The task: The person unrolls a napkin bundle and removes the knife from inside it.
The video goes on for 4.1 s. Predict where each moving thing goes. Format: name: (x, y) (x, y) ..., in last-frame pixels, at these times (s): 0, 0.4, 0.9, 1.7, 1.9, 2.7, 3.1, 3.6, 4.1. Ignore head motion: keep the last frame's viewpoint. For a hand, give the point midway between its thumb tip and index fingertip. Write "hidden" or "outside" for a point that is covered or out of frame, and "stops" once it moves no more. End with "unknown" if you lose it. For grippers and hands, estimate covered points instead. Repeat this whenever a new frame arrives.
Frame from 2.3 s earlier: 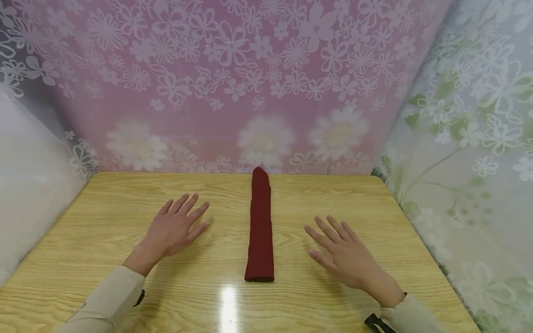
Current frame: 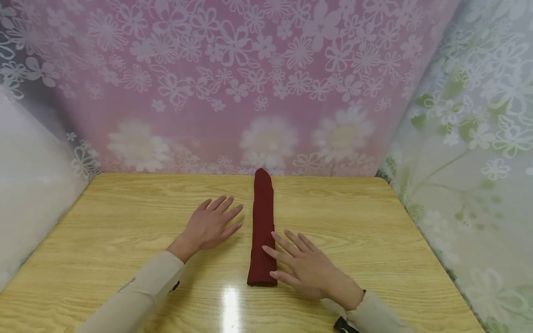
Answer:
left hand: (247, 215) (253, 215) (260, 214) (270, 216) (271, 216) (275, 216) (277, 215) unknown

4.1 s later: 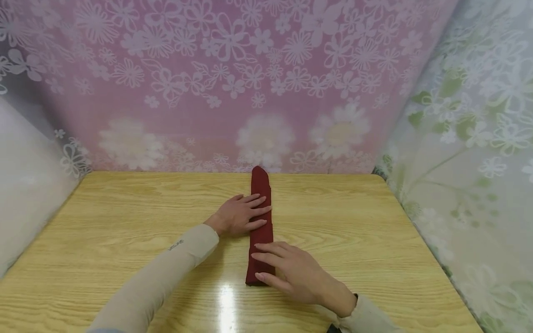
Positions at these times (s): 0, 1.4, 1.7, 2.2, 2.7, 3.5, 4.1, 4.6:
right hand: (261, 265) (254, 278) (255, 278) (256, 277) (253, 278) (260, 267) (272, 255) (281, 247)

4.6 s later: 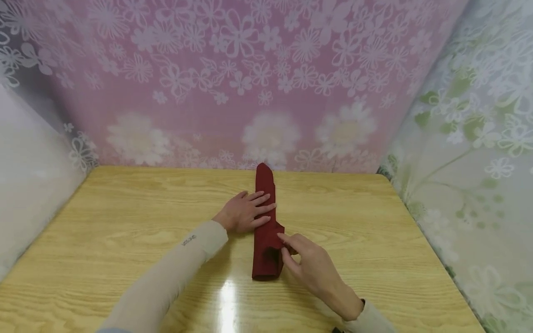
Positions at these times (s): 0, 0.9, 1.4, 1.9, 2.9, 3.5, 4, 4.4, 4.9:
right hand: (286, 244) (308, 249) (316, 254) (325, 263) (322, 263) (325, 262) (323, 255) (320, 255) (319, 257)

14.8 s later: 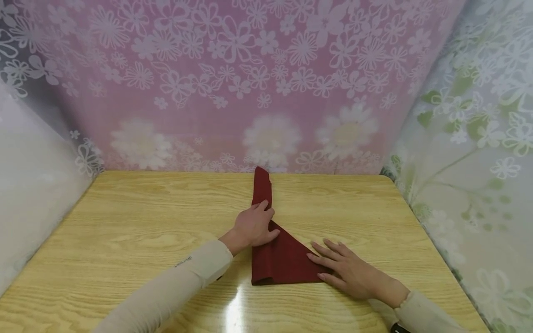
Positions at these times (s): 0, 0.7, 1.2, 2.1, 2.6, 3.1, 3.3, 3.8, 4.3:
left hand: (280, 221) (272, 222) (266, 219) (262, 222) stops

